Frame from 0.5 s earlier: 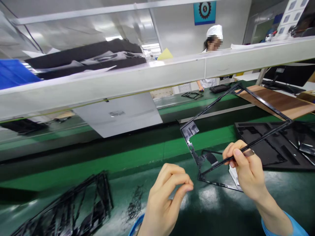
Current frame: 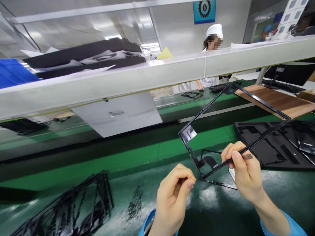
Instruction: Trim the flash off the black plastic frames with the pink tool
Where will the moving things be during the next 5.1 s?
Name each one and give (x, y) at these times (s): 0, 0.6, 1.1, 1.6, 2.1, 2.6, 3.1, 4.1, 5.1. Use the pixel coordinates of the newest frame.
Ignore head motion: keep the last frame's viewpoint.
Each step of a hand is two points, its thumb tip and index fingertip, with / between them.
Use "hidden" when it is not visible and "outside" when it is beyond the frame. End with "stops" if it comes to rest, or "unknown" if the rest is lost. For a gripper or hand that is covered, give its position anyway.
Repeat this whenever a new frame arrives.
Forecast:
black plastic frame: (228, 128) (230, 129) (217, 161) (209, 149) (201, 142) (202, 143) (205, 143) (208, 142) (210, 143)
left hand: (191, 176)/(193, 185) (185, 167)/(191, 170) (191, 165)/(197, 166) (192, 167)/(200, 170) (201, 188)/(207, 194) (212, 184)/(218, 187) (206, 181)/(213, 181) (212, 185)/(216, 189) (218, 201)/(222, 202)
right hand: (233, 149)/(228, 160) (234, 147)/(230, 160) (198, 162)/(202, 170) (212, 162)/(211, 167) (211, 169)/(212, 173) (216, 167)/(219, 173) (220, 166)/(222, 172) (223, 166)/(225, 174) (223, 164)/(226, 175)

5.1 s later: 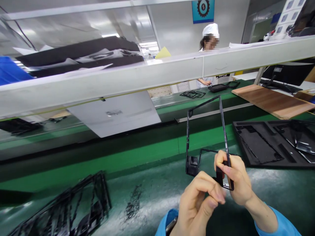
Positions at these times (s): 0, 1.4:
left hand: (214, 200)/(218, 202) (213, 190)/(217, 195)
right hand: (220, 164)/(223, 174) (222, 178)/(229, 189)

